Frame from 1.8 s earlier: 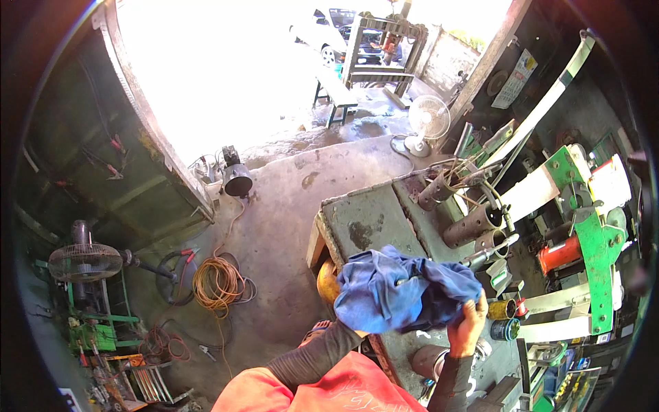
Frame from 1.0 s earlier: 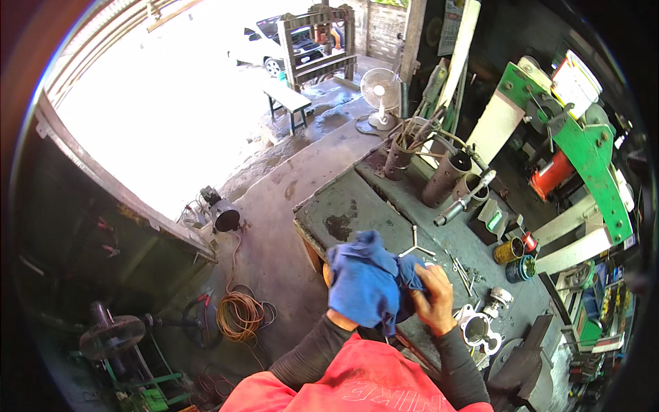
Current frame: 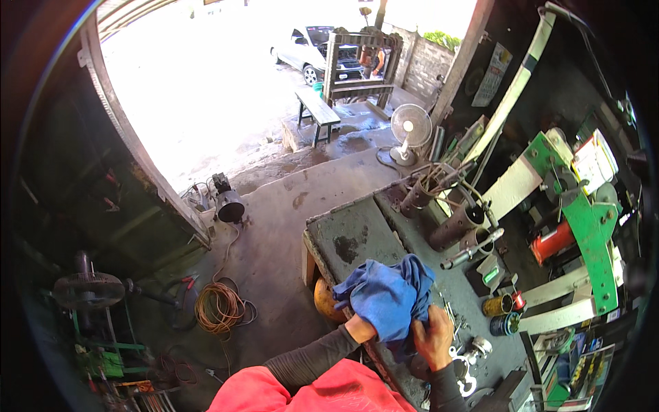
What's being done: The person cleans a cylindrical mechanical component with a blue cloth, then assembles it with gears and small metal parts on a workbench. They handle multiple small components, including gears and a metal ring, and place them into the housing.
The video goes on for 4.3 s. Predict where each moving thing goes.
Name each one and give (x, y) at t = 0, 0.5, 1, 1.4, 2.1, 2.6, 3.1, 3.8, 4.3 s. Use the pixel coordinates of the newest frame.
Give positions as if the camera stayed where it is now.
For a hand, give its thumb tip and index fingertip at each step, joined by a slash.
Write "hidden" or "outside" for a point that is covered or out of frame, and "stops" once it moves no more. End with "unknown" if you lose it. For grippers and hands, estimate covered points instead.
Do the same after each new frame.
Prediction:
blue cloth: (386, 297) (377, 293) (381, 293) (382, 299) (386, 297) (388, 300) (395, 314) (364, 280) (380, 277)
left hand: (406, 306)/(400, 300) (396, 293)/(392, 288) (405, 310)/(405, 289) (400, 320)/(406, 304) (404, 314)/(412, 301) (397, 316)/(404, 304) (413, 328)/(425, 314) (349, 278)/(352, 266) (390, 328)/(394, 321)
right hand: (417, 323)/(429, 323) (401, 313)/(406, 308) (410, 310)/(416, 302) (409, 319)/(413, 323) (412, 328)/(413, 320) (408, 330)/(413, 319) (416, 331)/(422, 321) (396, 348)/(396, 348) (388, 365)/(401, 357)

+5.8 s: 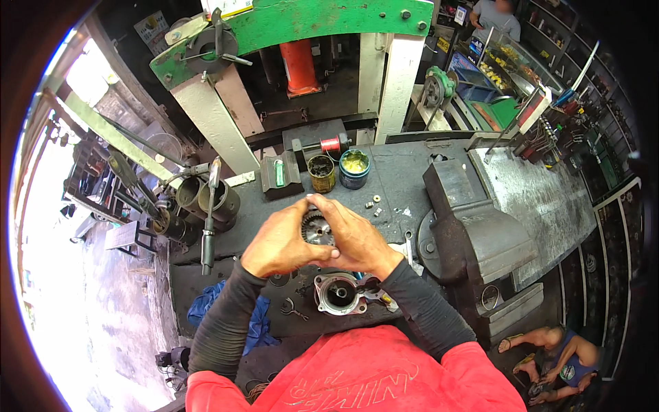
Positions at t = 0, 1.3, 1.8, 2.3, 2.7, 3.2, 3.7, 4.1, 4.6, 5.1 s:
metal pinion gear drive assembly: (318, 229) (307, 262) (300, 261) (282, 252) (283, 252) (285, 252) (272, 255) (275, 259) (272, 255) (265, 243)
left hand: (331, 255)/(311, 201) (323, 265)/(303, 246) (313, 263)/(290, 244) (278, 248)/(267, 234) (277, 249)/(267, 239) (265, 236)/(269, 243) (251, 236)/(262, 251) (253, 241)/(263, 259) (246, 241)/(254, 250) (227, 230)/(244, 238)
right hand: (318, 256)/(310, 196) (377, 178)/(354, 169) (371, 174)/(358, 162) (308, 275)/(298, 236) (310, 297)/(298, 262) (302, 300)/(294, 251) (290, 295)/(280, 242) (297, 308)/(283, 262) (326, 296)/(312, 266) (343, 276)/(319, 244)

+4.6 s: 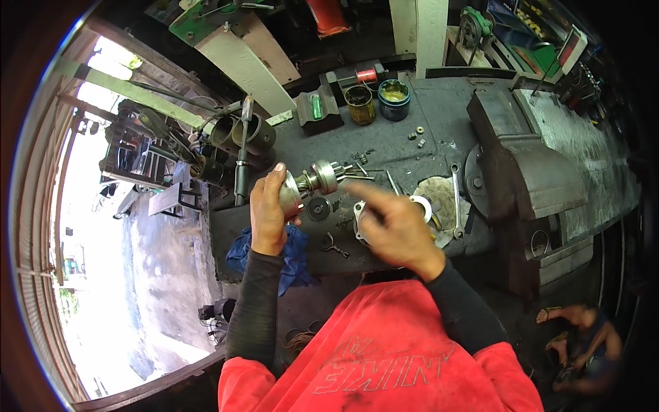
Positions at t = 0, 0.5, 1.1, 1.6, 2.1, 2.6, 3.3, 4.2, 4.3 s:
metal pinion gear drive assembly: (309, 183) (298, 168) (273, 168) (274, 252) (264, 276) (255, 291) (247, 271) (311, 236) (311, 233)
metal fork lever: (334, 245) (334, 245) (334, 245) (334, 245) (334, 245) (334, 245) (339, 244) (356, 255) (356, 252)
left hand: (278, 164)/(288, 177) (256, 152)/(276, 161) (233, 164)/(252, 166) (242, 254)/(253, 255) (232, 283)/(245, 284) (239, 296)/(237, 295) (251, 270)/(241, 262) (309, 240)/(303, 216) (309, 240)/(303, 215)
right hand: (363, 221)/(348, 187) (383, 201)/(356, 165) (377, 163)/(355, 131) (401, 112)/(398, 104) (414, 114)/(415, 99) (408, 108)/(407, 86) (354, 254)/(349, 233) (371, 269)/(368, 248) (371, 268)/(368, 247)

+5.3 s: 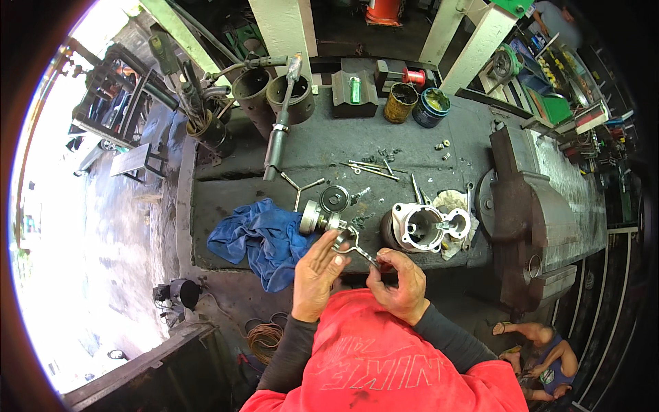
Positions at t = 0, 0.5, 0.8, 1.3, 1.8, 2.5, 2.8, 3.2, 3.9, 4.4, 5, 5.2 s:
metal fork lever: (355, 247) (335, 217) (299, 235) (289, 285) (294, 270) (317, 255) (336, 254) (338, 245) (364, 185) (369, 181) (343, 208) (328, 214)
left hand: (338, 252)/(336, 234) (320, 213)/(330, 209) (296, 232)/(297, 222) (283, 284)/(284, 276) (285, 274)/(288, 262) (314, 254)/(315, 245) (334, 254)/(335, 246) (334, 243)/(336, 235) (362, 189)/(354, 175) (372, 191)/(366, 173) (344, 218)/(335, 199) (329, 226)/(319, 204)
right hand: (373, 268)/(382, 251) (388, 235)/(393, 195) (459, 127)/(453, 108) (445, 121)/(437, 105) (441, 144)/(443, 114) (394, 155)/(383, 137) (384, 156)/(370, 141) (384, 157)/(372, 141) (380, 198)/(381, 167) (386, 197)/(392, 161) (395, 155)/(383, 140) (390, 158)/(377, 146)

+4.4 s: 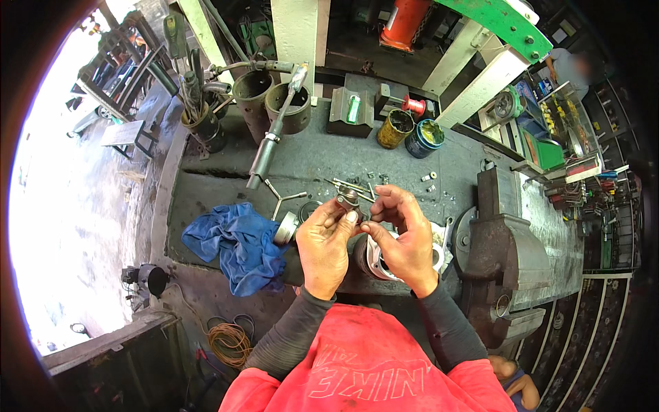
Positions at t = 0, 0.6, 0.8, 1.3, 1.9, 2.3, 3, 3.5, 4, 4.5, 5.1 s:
metal fork lever: (351, 204) (321, 225) (306, 228) (295, 228) (290, 231) (296, 229) (351, 231) (367, 246) (368, 249) (360, 246) (307, 252)
left hand: (352, 215)/(349, 195) (320, 237)/(315, 216) (305, 243)/(298, 219) (291, 242)/(288, 217) (285, 241)/(284, 219) (290, 241)/(291, 216) (341, 245)/(345, 214) (354, 262)/(362, 227) (359, 263)/(364, 230) (358, 262)/(356, 231) (306, 262)/(304, 242)
right hand: (365, 223)/(377, 189) (381, 179)/(371, 163) (375, 182)/(364, 167) (441, 207)/(443, 193) (432, 254)/(441, 235) (428, 247)/(440, 230) (437, 243)/(460, 211) (381, 273)/(403, 227) (383, 271)/(402, 227) (372, 277)/(392, 236) (378, 184)/(370, 169)

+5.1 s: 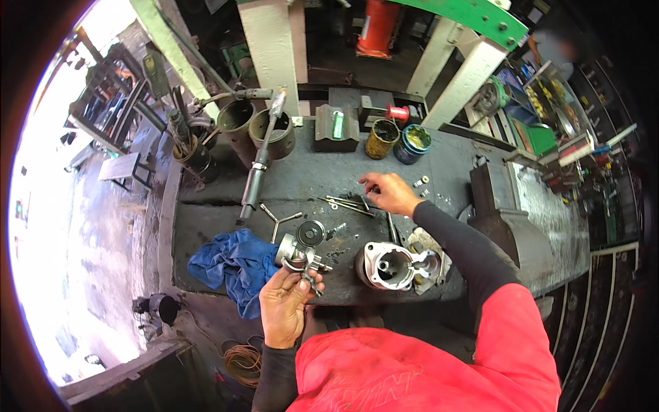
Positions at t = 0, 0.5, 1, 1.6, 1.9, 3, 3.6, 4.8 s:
metal fork lever: (306, 272) (297, 271) (322, 235) (340, 242) (343, 241) (342, 255) (349, 243) (408, 209)
left hand: (306, 282)/(303, 262) (299, 280)/(291, 258) (328, 252)/(316, 224) (344, 259)/(332, 231) (348, 264)/(338, 236) (346, 265)/(340, 241) (356, 254)/(343, 230) (372, 206)/(367, 192)
right hand: (371, 196)/(362, 182) (353, 189)/(344, 178) (340, 250)/(338, 224) (352, 255)/(359, 224) (356, 258)/(361, 229) (357, 276)/(363, 255) (365, 265)/(373, 245) (408, 229)/(438, 205)

